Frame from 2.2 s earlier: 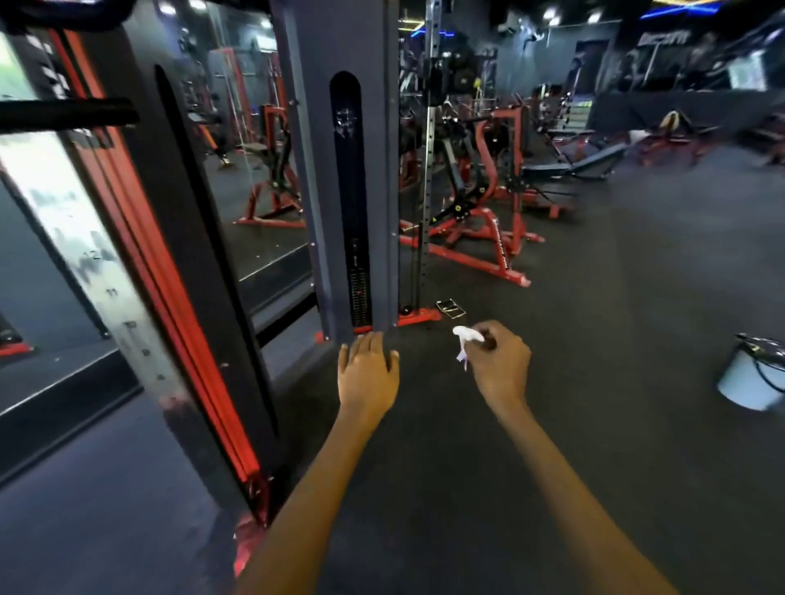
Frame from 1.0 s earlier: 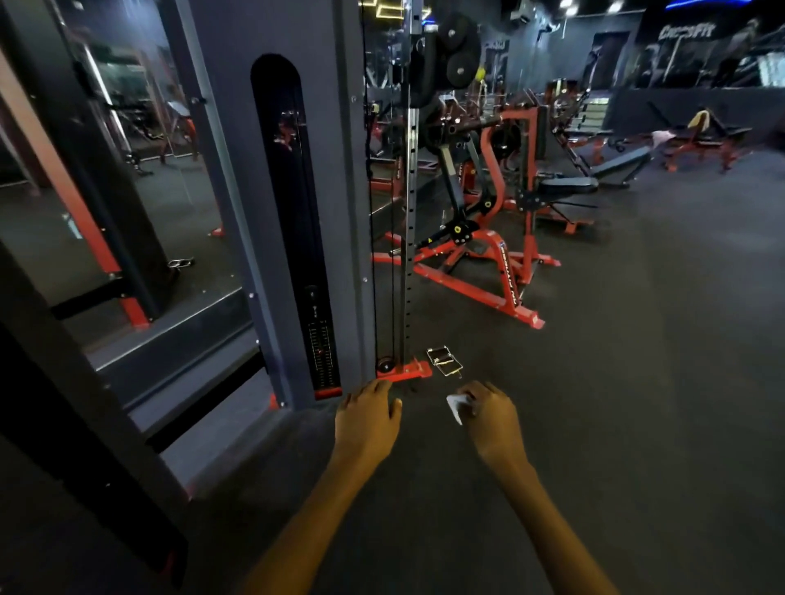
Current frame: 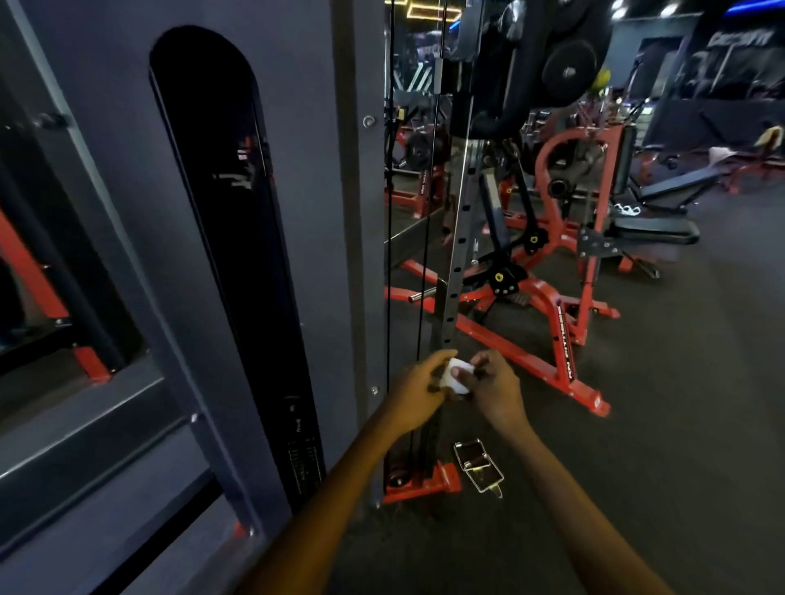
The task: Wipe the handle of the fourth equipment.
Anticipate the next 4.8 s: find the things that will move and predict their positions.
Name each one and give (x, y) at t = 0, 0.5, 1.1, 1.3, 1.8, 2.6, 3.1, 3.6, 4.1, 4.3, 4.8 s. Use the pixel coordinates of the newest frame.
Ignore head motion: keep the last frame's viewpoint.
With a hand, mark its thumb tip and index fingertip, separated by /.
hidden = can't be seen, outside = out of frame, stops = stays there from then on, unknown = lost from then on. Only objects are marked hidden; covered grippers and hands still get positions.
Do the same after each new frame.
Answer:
white cleaning wipe: (457, 375) (442, 348) (441, 359) (442, 369) (442, 362) (533, 184) outside outside (537, 14) (533, 21) (559, 17)
left hand: (448, 394)/(453, 357) (422, 326)/(427, 334) (427, 324)/(433, 335) (428, 335)/(427, 333) (437, 361)/(435, 331) (436, 199)/(431, 191) (471, 44)/(450, 25) (487, 37)/(477, 6) (485, 52)/(477, 16) (484, 59)/(478, 22) (483, 67)/(476, 28)
right hand: (456, 372)/(467, 368) (454, 359)/(440, 348) (443, 351)/(435, 350) (446, 361)/(443, 346) (444, 366)/(443, 346) (528, 189)/(527, 174) outside (510, 97)/(505, 86) (526, 75)/(510, 56) (546, 71)/(535, 16) (551, 24)/(552, 0)

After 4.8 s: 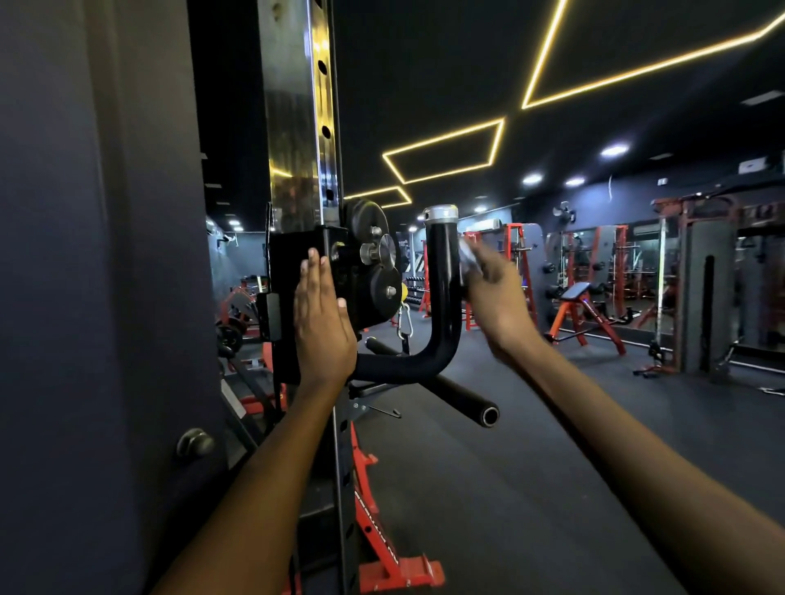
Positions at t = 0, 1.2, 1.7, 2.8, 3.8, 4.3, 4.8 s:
white cleaning wipe: (466, 255) (441, 240) hidden (459, 287) (439, 319) (428, 348) (416, 379)
left hand: (333, 298)/(314, 256) (345, 307)/(319, 269) (348, 319)/(319, 281) (341, 295)/(307, 255) (327, 302)/(301, 263) stops
right hand: (462, 262)/(445, 240) (474, 261)/(436, 228) (446, 314)/(418, 295) (465, 308)/(459, 268) (453, 349)/(437, 321) (418, 352)/(409, 335) (452, 394)/(424, 384)

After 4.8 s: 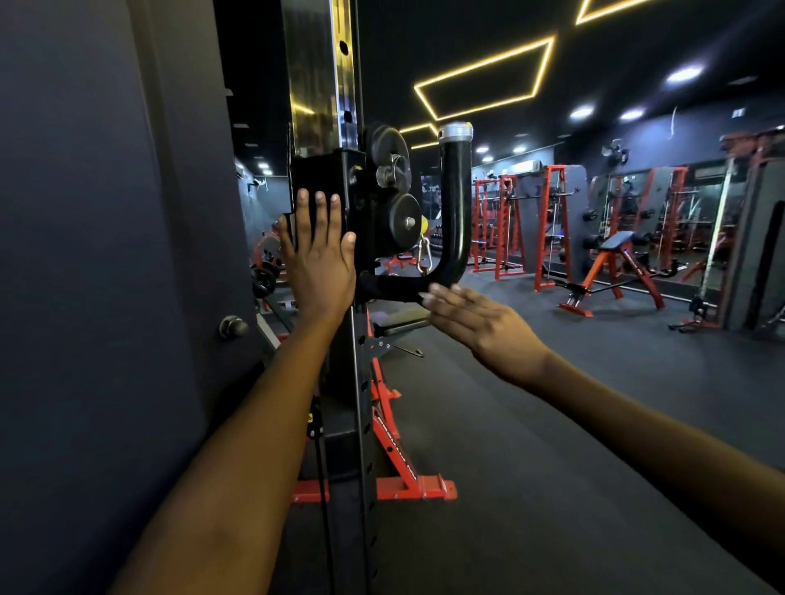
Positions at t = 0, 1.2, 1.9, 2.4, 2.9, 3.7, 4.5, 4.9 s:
white cleaning wipe: (426, 297) (458, 291) (443, 257) (376, 260) (380, 263) (386, 266) (474, 291) (441, 306)
left hand: (345, 230)/(325, 193) (346, 233)/(325, 196) (342, 235)/(325, 197) (335, 233)/(301, 196) (330, 243)/(317, 212) (342, 241)/(318, 205) (362, 215)/(340, 173) (360, 223)/(342, 180)
right hand: (458, 310)/(433, 302) (440, 308)/(439, 288) (478, 294)/(451, 249) (402, 276)/(396, 256) (429, 339)/(407, 326) (429, 288)/(410, 281) (479, 310)/(484, 266) (436, 353)/(431, 305)

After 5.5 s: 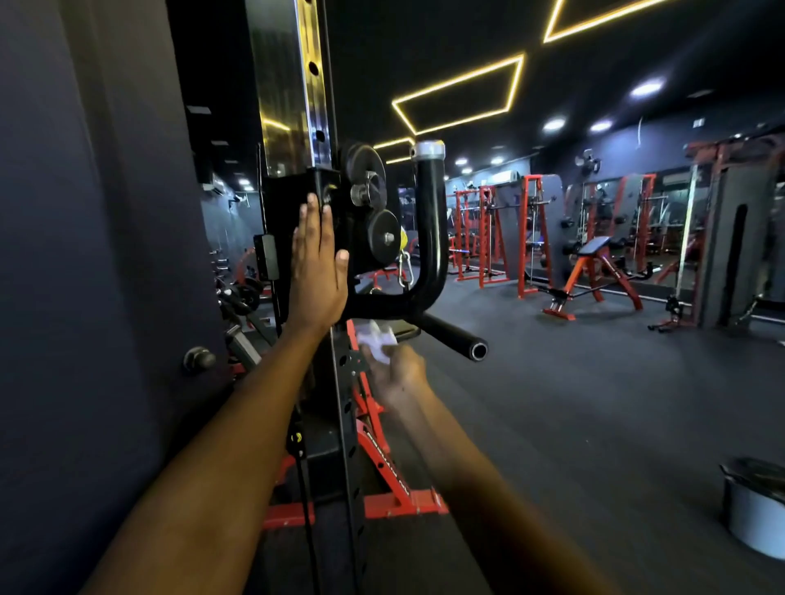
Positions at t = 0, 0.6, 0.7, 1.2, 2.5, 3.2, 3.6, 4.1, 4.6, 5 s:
white cleaning wipe: (378, 341) (380, 264) (368, 295) (444, 199) (451, 242) (396, 325) (468, 332) (639, 503) (683, 558) (636, 455)
left hand: (338, 242)/(317, 203) (337, 244)/(318, 205) (336, 244)/(320, 205) (337, 245)/(316, 204) (340, 252)/(315, 209) (341, 259)/(317, 220) (348, 285)/(319, 248) (531, 542)/(492, 525) (648, 576)/(590, 540) (594, 477)/(555, 461)
right hand: (376, 343)/(375, 330) (402, 301)/(384, 278) (384, 317)/(370, 305) (494, 213)/(448, 186) (444, 256)/(427, 234) (428, 333)/(407, 327) (476, 337)/(465, 337) (651, 500)/(655, 505) (697, 543)/(681, 535) (642, 444)/(632, 445)

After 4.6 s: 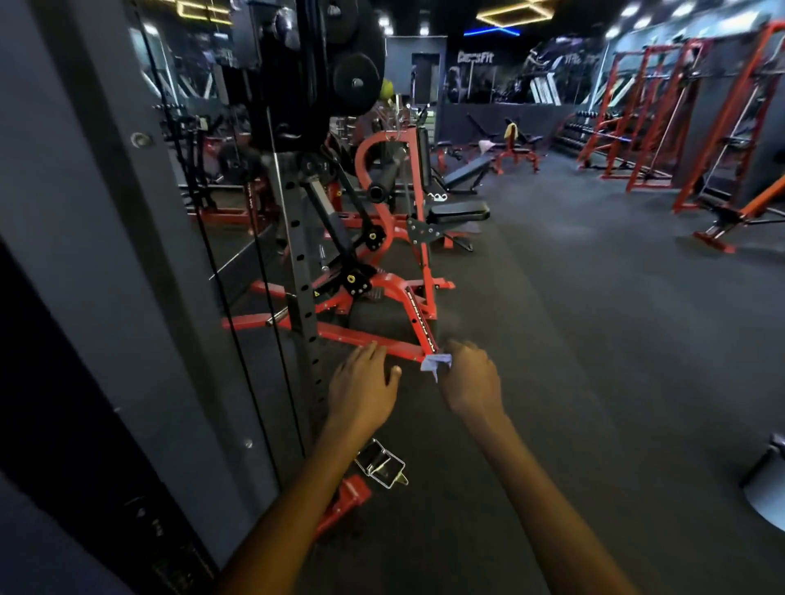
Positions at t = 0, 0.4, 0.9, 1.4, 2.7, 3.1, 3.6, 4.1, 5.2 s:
white cleaning wipe: (434, 363) (487, 315) (444, 247) (431, 203) (372, 186) (373, 189) (360, 175) (375, 174) (376, 178)
left hand: (398, 360)/(384, 336) (437, 316)/(421, 300) (388, 250)/(364, 243) (389, 200)/(374, 173) (367, 218)/(355, 189) (354, 215)/(349, 181) (363, 211)/(350, 178) (366, 180)/(343, 175) (352, 190)/(334, 184)
right hand: (448, 358)/(447, 354) (496, 308)/(491, 308) (446, 246)/(441, 244) (429, 203)/(426, 189) (389, 198)/(378, 175) (390, 205)/(370, 198) (381, 194)/(368, 176) (392, 184)/(374, 165) (385, 188)/(370, 165)

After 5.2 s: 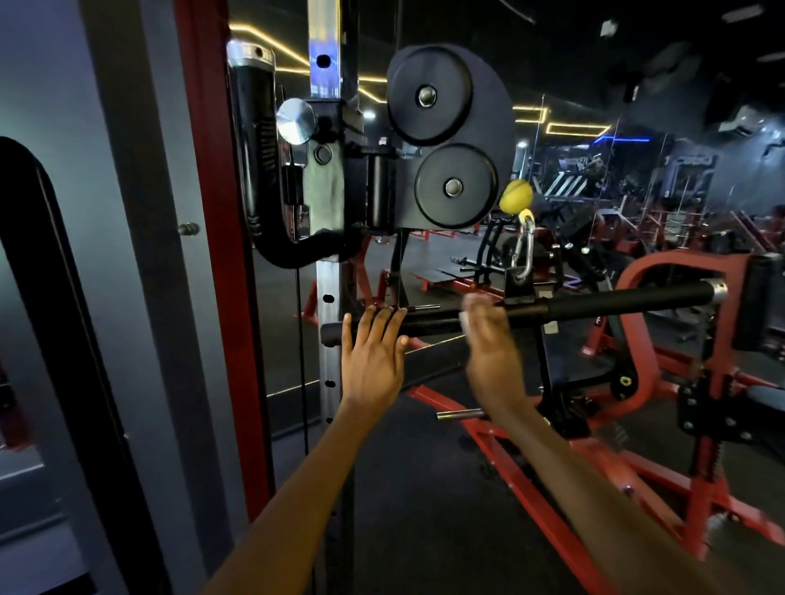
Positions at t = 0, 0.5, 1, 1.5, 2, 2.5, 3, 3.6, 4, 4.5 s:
white cleaning wipe: (466, 323) (410, 311) (409, 322) (409, 333) (408, 344) (396, 360) (495, 359) (533, 327) (607, 315) hidden
black straight cable bar: (521, 313) (514, 310) (515, 306) (507, 303) (512, 306) (520, 318) (530, 328) (514, 335) (518, 328) (511, 315)
left hand: (400, 330)/(396, 311) (365, 323)/(358, 305) (363, 342)/(362, 317) (365, 338)/(360, 312) (364, 352)/(355, 320) (354, 358)/(343, 326) (416, 328)/(395, 304) (431, 318)/(427, 310) (438, 325)/(435, 307) (442, 325)/(440, 304)
right hand: (480, 343)/(460, 301) (435, 350)/(406, 309) (454, 306)/(449, 295) (445, 323)/(428, 321) (426, 352)/(415, 330) (399, 368)/(391, 348) (510, 376)/(498, 347) (544, 348)/(531, 310) (605, 349)/(605, 301) (556, 325)/(546, 286)

